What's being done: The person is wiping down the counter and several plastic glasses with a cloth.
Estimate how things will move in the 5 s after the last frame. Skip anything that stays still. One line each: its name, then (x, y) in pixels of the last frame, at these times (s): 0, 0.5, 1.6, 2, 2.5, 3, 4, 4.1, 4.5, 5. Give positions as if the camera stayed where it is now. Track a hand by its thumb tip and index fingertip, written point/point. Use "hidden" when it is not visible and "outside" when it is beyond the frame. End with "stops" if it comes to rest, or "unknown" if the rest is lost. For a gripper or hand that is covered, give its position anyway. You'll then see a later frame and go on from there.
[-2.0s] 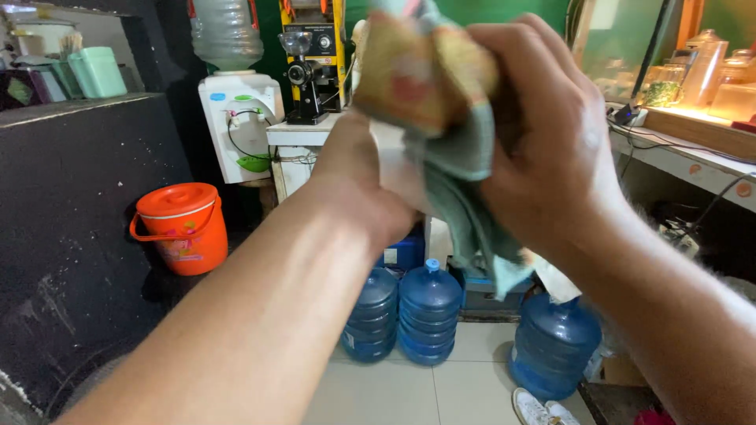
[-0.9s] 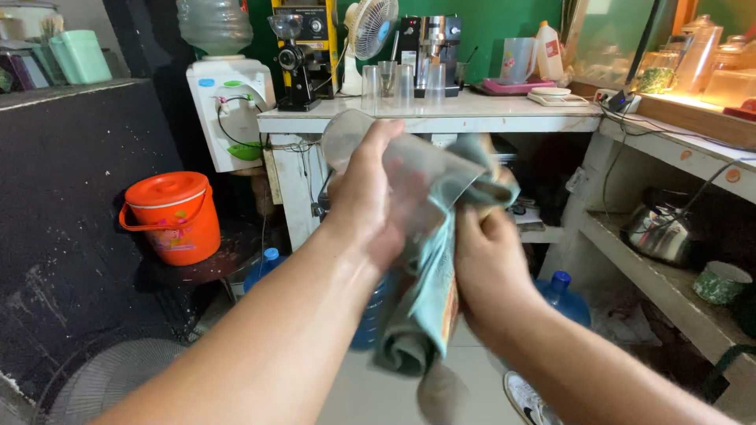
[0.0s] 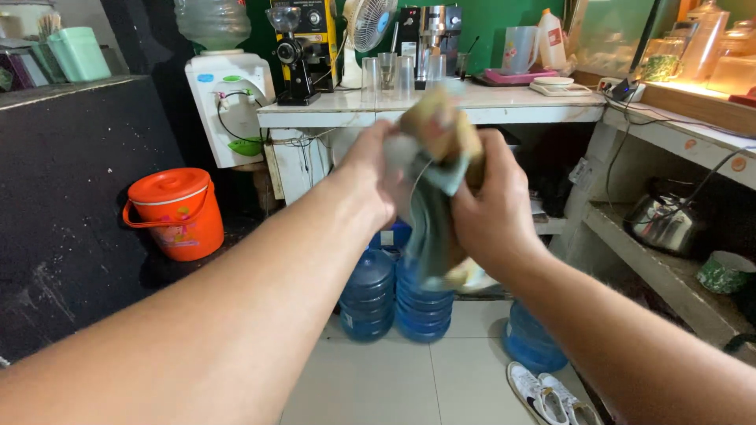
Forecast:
teal and yellow cloth: (439, 189) (447, 210) (423, 233) (430, 228) (414, 143) (421, 234) (416, 227) (427, 237) (417, 262) (427, 242)
clear plastic glass: (390, 163) (397, 171) (382, 175) (379, 183) (371, 156) (366, 195) (372, 158) (375, 191) (368, 201) (378, 187)
left hand: (393, 124)/(411, 142) (395, 131)/(416, 144) (379, 136)/(395, 154) (384, 145)/(397, 158) (388, 109)/(433, 119) (373, 158)/(394, 166) (369, 128)/(402, 146) (366, 151)/(388, 169) (364, 168)/(382, 187) (372, 157)/(392, 182)
right hand: (443, 171)/(453, 150) (448, 190)/(452, 171) (438, 198)/(449, 180) (436, 197)/(439, 180) (440, 171)/(440, 126) (428, 206)/(431, 177) (438, 184)/(448, 167) (442, 199)/(450, 182) (433, 216)/(442, 203) (441, 206)/(450, 193)

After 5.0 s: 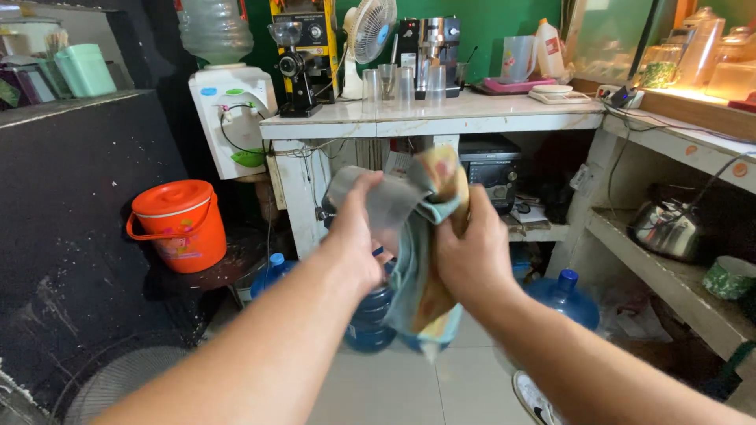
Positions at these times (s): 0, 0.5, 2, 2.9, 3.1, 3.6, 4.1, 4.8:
teal and yellow cloth: (428, 254) (422, 244) (430, 203) (385, 266) (381, 268) (401, 189) (401, 126) (489, 169)
clear plastic glass: (378, 201) (369, 210) (378, 214) (317, 220) (320, 229) (365, 151) (374, 82) (468, 69)
left hand: (372, 171)/(391, 196) (362, 177)/(383, 189) (375, 162)/(391, 180) (324, 186)/(297, 231) (319, 198)/(293, 243) (368, 137)/(361, 166) (388, 79)/(404, 99) (486, 76)/(461, 74)
right hand: (440, 218)/(449, 206) (434, 214)/(442, 192) (451, 209)/(455, 183) (385, 220)/(373, 231) (386, 219)/(369, 230) (416, 161)/(398, 164) (414, 98)/(399, 100) (498, 165)/(484, 160)

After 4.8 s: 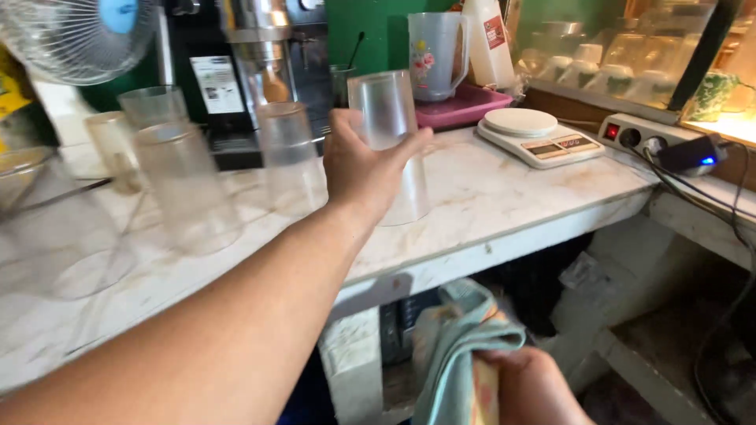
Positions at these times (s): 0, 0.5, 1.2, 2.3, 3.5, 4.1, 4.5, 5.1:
teal and yellow cloth: (463, 354) (440, 307) (444, 312) (317, 351) (333, 323) (320, 346) (287, 390) (244, 379)
clear plastic glass: (389, 144) (400, 132) (396, 151) stops
clear plastic glass: (292, 159) (292, 159) (275, 165) outside outside outside outside outside
left hand: (427, 132)/(362, 117) (419, 161)/(354, 131) (300, 160)/(222, 155) outside (221, 350)/(331, 350) (150, 423)/(292, 341) (135, 352)/(286, 341) outside/(179, 322)
right hand: (481, 344)/(443, 319) (457, 305)/(421, 309) (463, 307)/(422, 279) (252, 334)/(240, 327) (269, 266)/(260, 272) (249, 258)/(222, 270) (216, 334)/(216, 250) (168, 321)/(189, 254)

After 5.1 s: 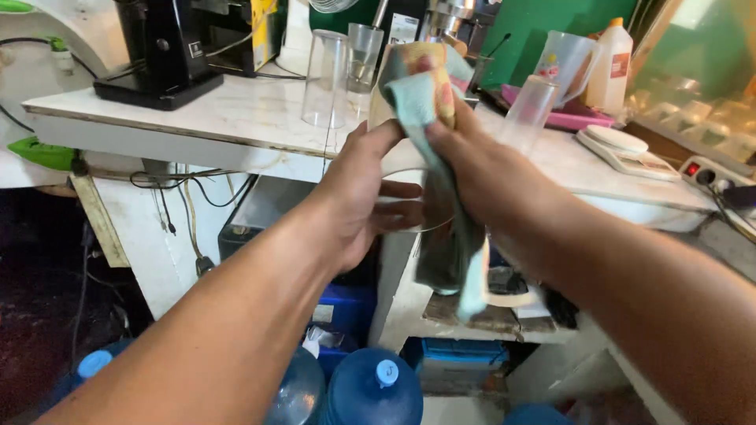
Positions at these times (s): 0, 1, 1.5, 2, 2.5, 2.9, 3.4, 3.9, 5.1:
teal and yellow cloth: (439, 171) (493, 117) (450, 166) (457, 157) (477, 169) (460, 210) (443, 191) (458, 134) (432, 190)
clear plastic glass: (408, 165) (462, 199) (427, 207) (424, 194) (444, 200) (416, 218) (398, 207) (410, 201) (392, 241)
left hand: (418, 115)/(430, 128) (468, 150)/(480, 196) (436, 132)/(468, 165) (456, 114)/(474, 160) (443, 128)/(464, 156) (447, 151)/(467, 173) (417, 131)/(445, 159) (420, 118)/(451, 155) (398, 165)/(420, 207)
right hand: (445, 116)/(432, 105) (490, 118)/(445, 151) (455, 133)/(447, 122) (474, 140)/(453, 141) (477, 123)/(450, 137) (463, 151)/(439, 154) (445, 128)/(437, 110) (457, 125)/(456, 99) (429, 161)/(431, 154)

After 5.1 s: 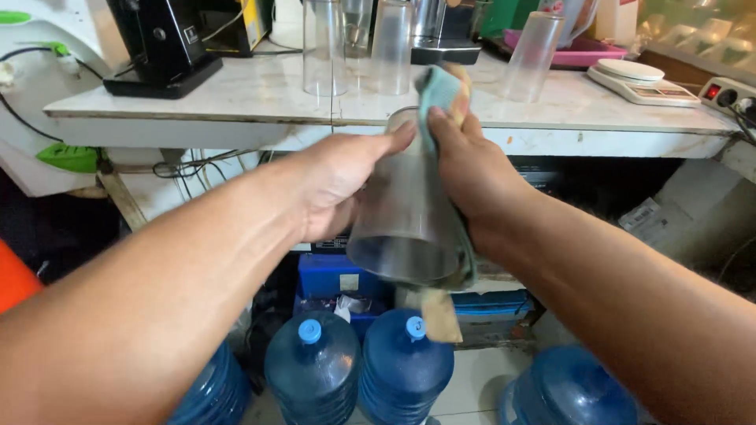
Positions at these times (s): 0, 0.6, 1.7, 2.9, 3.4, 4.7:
teal and yellow cloth: (439, 142) (439, 140) (429, 131) (441, 160) (455, 160) (422, 215)
clear plastic glass: (405, 198) (400, 193) (400, 185) (390, 140) (403, 130) (393, 119)
left hand: (401, 119)/(428, 160) (391, 101)/(440, 147) (412, 116)/(443, 154) (421, 82)/(426, 118) (391, 62)/(404, 82) (401, 74)/(385, 95)
right hand: (432, 110)/(434, 106) (436, 99)/(430, 83) (433, 123)/(442, 100) (446, 109)/(431, 96) (454, 122)/(433, 134) (434, 145)/(428, 149)

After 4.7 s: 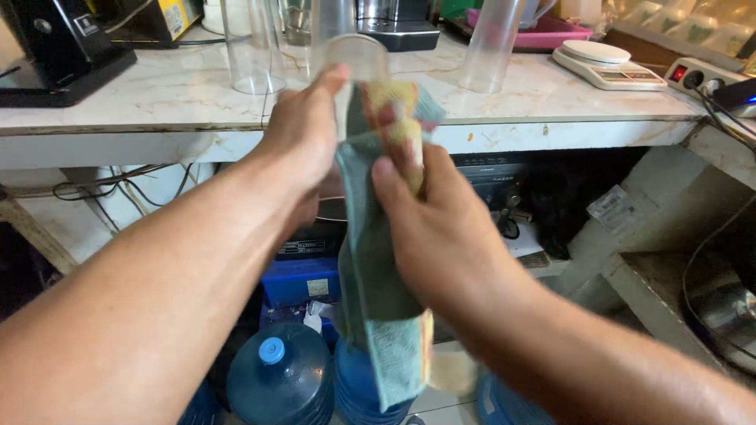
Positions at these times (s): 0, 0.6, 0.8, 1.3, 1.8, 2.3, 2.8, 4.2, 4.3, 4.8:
teal and yellow cloth: (380, 236) (389, 211) (383, 220) (413, 205) (405, 192) (422, 208) (451, 207) (431, 212) (414, 191) (435, 206)
clear plastic glass: (347, 118) (327, 100) (321, 92) (377, 97) (348, 89) (358, 86) (411, 94) (381, 84) (355, 79) (395, 91)
left hand: (350, 65)/(339, 89) (340, 32)/(339, 81) (337, 25)/(332, 73) (369, 21)/(374, 78) (376, 14)/(372, 74) (377, 6)/(379, 57) (412, 37)/(399, 87) (306, 12)/(364, 53) (313, 10)/(355, 57) (424, 11)/(448, 62)
right hand: (390, 153)/(386, 155) (410, 119)/(370, 168) (406, 112)/(379, 165) (433, 95)/(396, 143) (439, 99)/(392, 137) (453, 105)/(413, 156) (472, 99)/(429, 147) (440, 86)/(394, 129) (436, 86)/(401, 120) (472, 53)/(416, 98)

